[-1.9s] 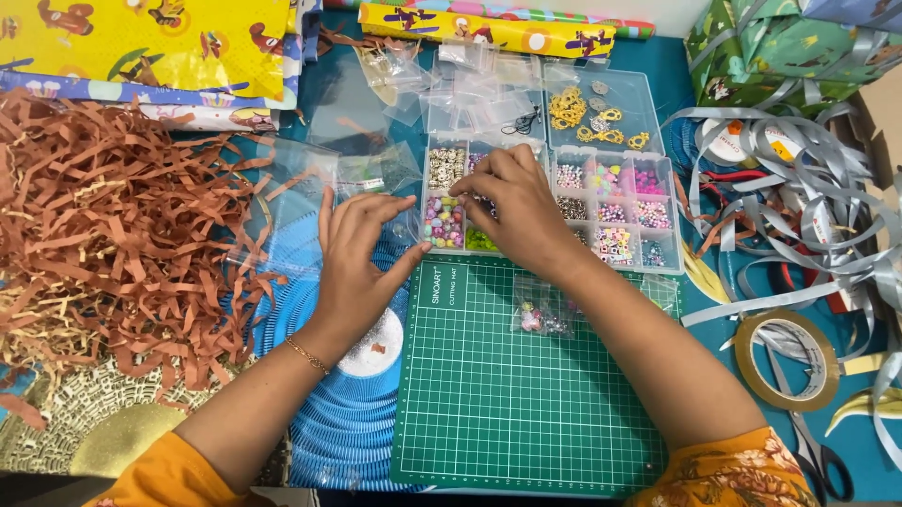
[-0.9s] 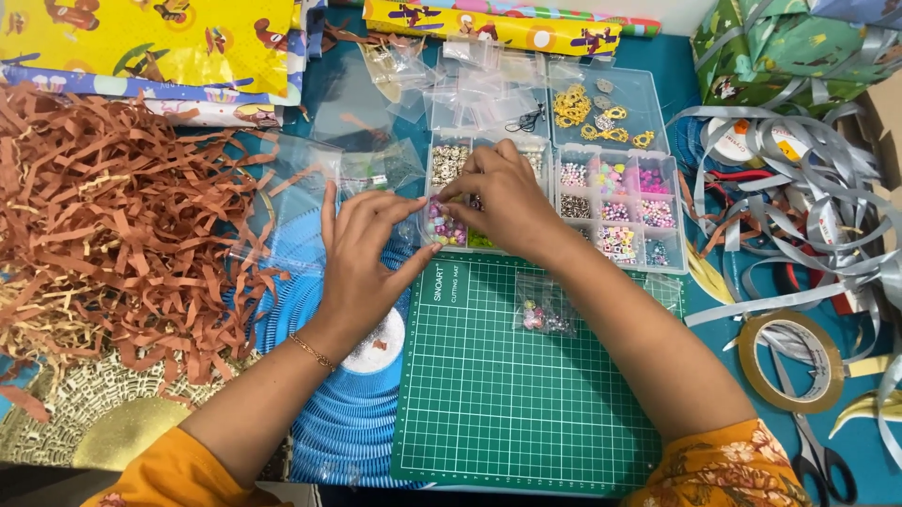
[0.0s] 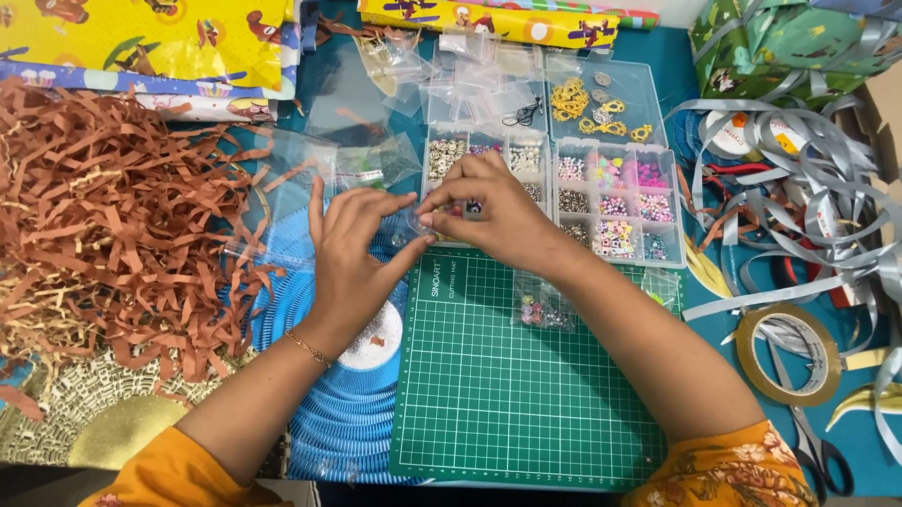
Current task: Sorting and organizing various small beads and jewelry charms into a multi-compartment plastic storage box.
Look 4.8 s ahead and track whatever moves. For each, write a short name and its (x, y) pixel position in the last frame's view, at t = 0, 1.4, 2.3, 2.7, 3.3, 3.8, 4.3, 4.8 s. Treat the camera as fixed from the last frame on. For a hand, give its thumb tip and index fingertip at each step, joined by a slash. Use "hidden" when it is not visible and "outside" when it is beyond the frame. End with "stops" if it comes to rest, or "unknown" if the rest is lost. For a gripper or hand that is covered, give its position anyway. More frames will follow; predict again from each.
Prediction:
small clear zip bag with pastel beads: (402, 228) (397, 215) (400, 224) (404, 228) (410, 239) (443, 259) (443, 267) (452, 279)
left hand: (430, 237)/(412, 199) (420, 225)/(398, 187) (428, 234)/(410, 197) (428, 236)/(409, 198) (436, 251)/(418, 201) (448, 272)/(442, 228) (434, 255)/(433, 245) (442, 265)/(445, 265)
right hand: (432, 218)/(429, 211) (484, 179)/(468, 187) (436, 206)/(431, 195) (434, 223)/(423, 220) (432, 241)/(422, 229) (454, 237)/(439, 208) (451, 242)/(453, 241) (455, 263)/(465, 268)

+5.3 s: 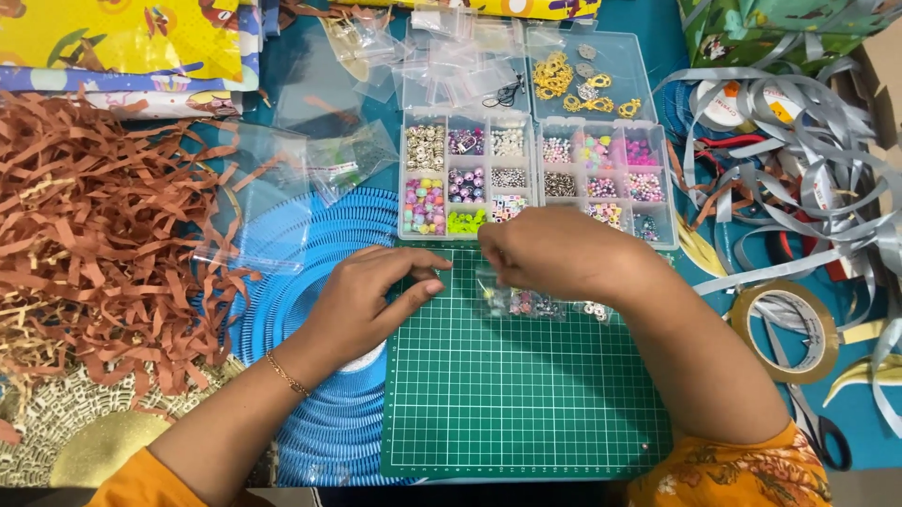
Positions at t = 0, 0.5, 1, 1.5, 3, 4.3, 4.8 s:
small clear zip bag with silver charms: hidden hidden hidden hidden (436, 215) (451, 265) (446, 267)
left hand: (439, 278)/(448, 262) (441, 283)/(450, 267) (445, 297)/(456, 283) (449, 303)/(460, 292) (419, 259)/(386, 209) (437, 281)/(441, 282) (442, 295)/(423, 296)
right hand: (508, 277)/(505, 272) (501, 300)/(498, 278) (637, 83)/(641, 84) (464, 71)/(470, 53) (456, 208)/(447, 200) (447, 292)/(455, 295) (457, 278)/(462, 286)

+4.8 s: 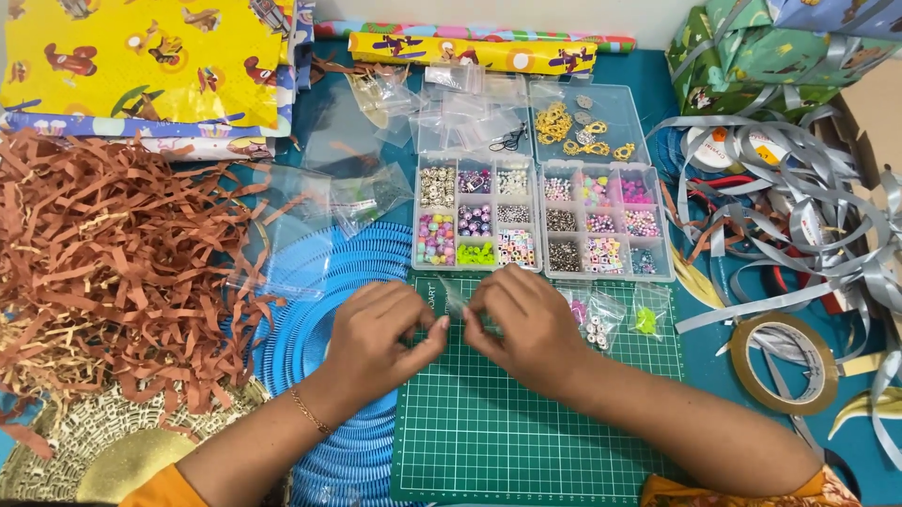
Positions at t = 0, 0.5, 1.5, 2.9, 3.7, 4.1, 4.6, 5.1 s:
small clear zip bag with silver charms: (455, 296) (449, 315) (422, 287) (430, 306) (440, 311) (457, 332) (454, 320) (472, 326)
left hand: (451, 322)/(434, 323) (469, 331)/(459, 284) (443, 298)/(433, 249) (460, 313)/(453, 274) (440, 291)/(438, 289) (454, 316)/(451, 311) (463, 332)/(461, 311) (462, 327)/(471, 313)
right hand: (465, 307)/(470, 314) (462, 317)/(471, 326) (488, 176)/(488, 169) (464, 294)/(473, 290) (452, 297)/(455, 297) (474, 318)/(474, 319) (499, 269)/(493, 252) (649, 165)/(643, 162)

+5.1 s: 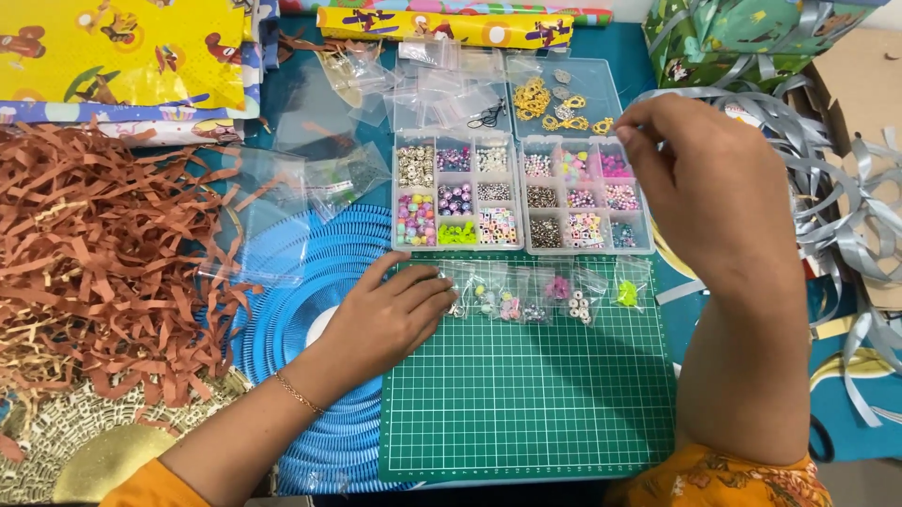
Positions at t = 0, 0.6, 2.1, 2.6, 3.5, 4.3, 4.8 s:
small clear zip bag with purple beads: hidden hidden (428, 278) (423, 283) (437, 288) (438, 298) (433, 291)
left hand: (447, 309)/(455, 293) (457, 329)/(468, 317) (404, 266)/(405, 254) (399, 268)/(399, 258) (434, 300)/(427, 293) (445, 311)/(446, 286) (441, 313)/(434, 264)
right hand: (628, 134)/(621, 133) (459, 97)/(458, 85) (449, 286)/(440, 290) (443, 289)/(434, 293) (441, 292)/(446, 292) (446, 305)/(454, 305) (442, 297)/(438, 296)

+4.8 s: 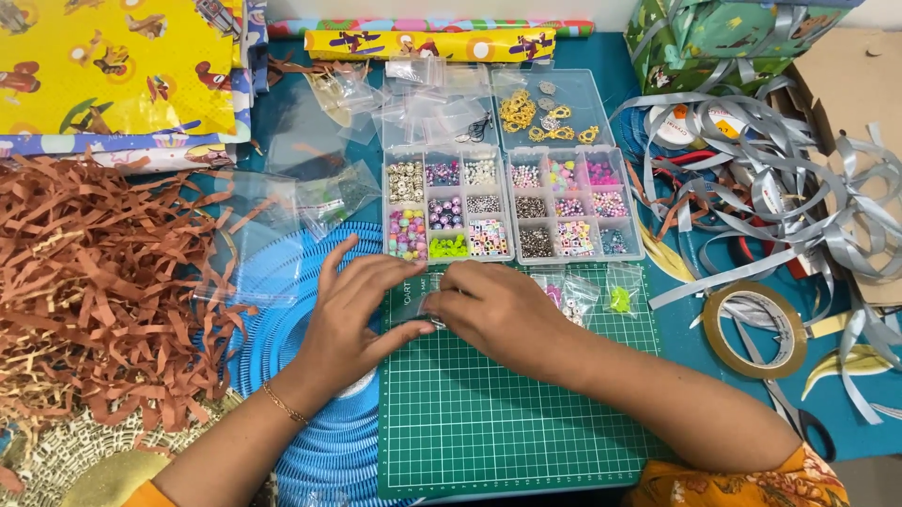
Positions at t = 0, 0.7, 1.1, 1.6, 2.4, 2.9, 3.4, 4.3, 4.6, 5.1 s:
small clear zip bag with purple beads: (426, 301) (425, 296) (401, 280) (399, 274) (404, 285) (397, 279) (401, 285) (398, 285) (418, 300) (426, 308)
left hand: (434, 323)/(426, 275) (430, 306)/(427, 279) (420, 294)/(402, 257) (416, 289)/(396, 256) (427, 299)/(406, 262) (418, 291)/(396, 254) (426, 299)/(406, 260) (418, 296)/(395, 260) (407, 285)/(402, 283) (413, 292)/(407, 290)
right hand: (435, 308)/(431, 306) (429, 297)/(427, 327) (465, 210)/(460, 199) (417, 252)/(409, 243) (433, 220)/(434, 213) (438, 220)/(437, 214) (439, 225)/(441, 217) (408, 284)/(411, 283) (424, 287)/(427, 291) (426, 297)/(438, 302)

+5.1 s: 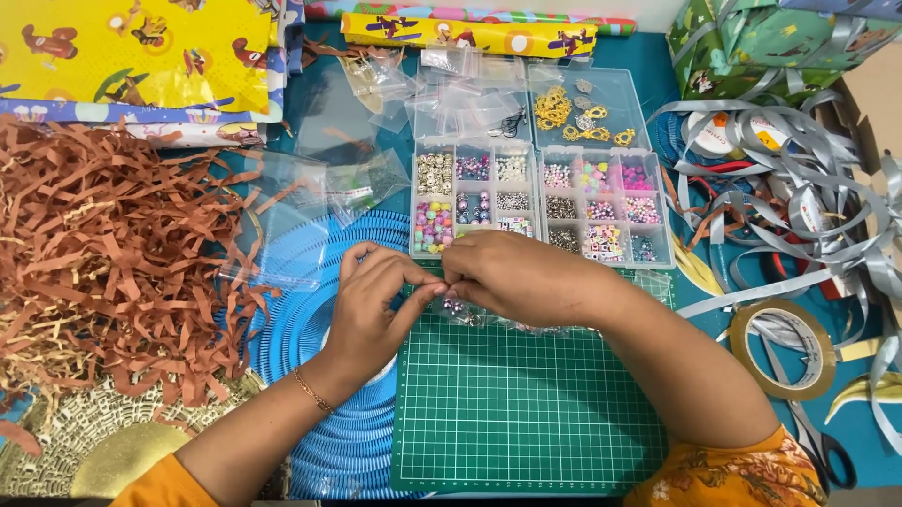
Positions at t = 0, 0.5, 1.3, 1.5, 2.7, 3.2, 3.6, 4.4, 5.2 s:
small empty clear zip bag: hidden hidden hidden hidden (464, 76) (452, 277) (460, 282) (453, 286) (462, 295)
left hand: (441, 286)/(435, 283) (437, 280)/(433, 258) (447, 308)/(452, 285) (450, 303)/(452, 284) (427, 283)/(422, 243) (434, 281)/(435, 273) (440, 292)/(444, 282) (446, 306)/(435, 313) (467, 317)/(466, 286)
right hand: (455, 291)/(465, 298) (463, 278)/(453, 271) (548, 166)/(541, 157) (534, 140)/(533, 130) (474, 85)/(471, 76) (464, 295)/(461, 281) (480, 285)/(472, 280) (460, 308)/(470, 313) (467, 308)/(475, 305)

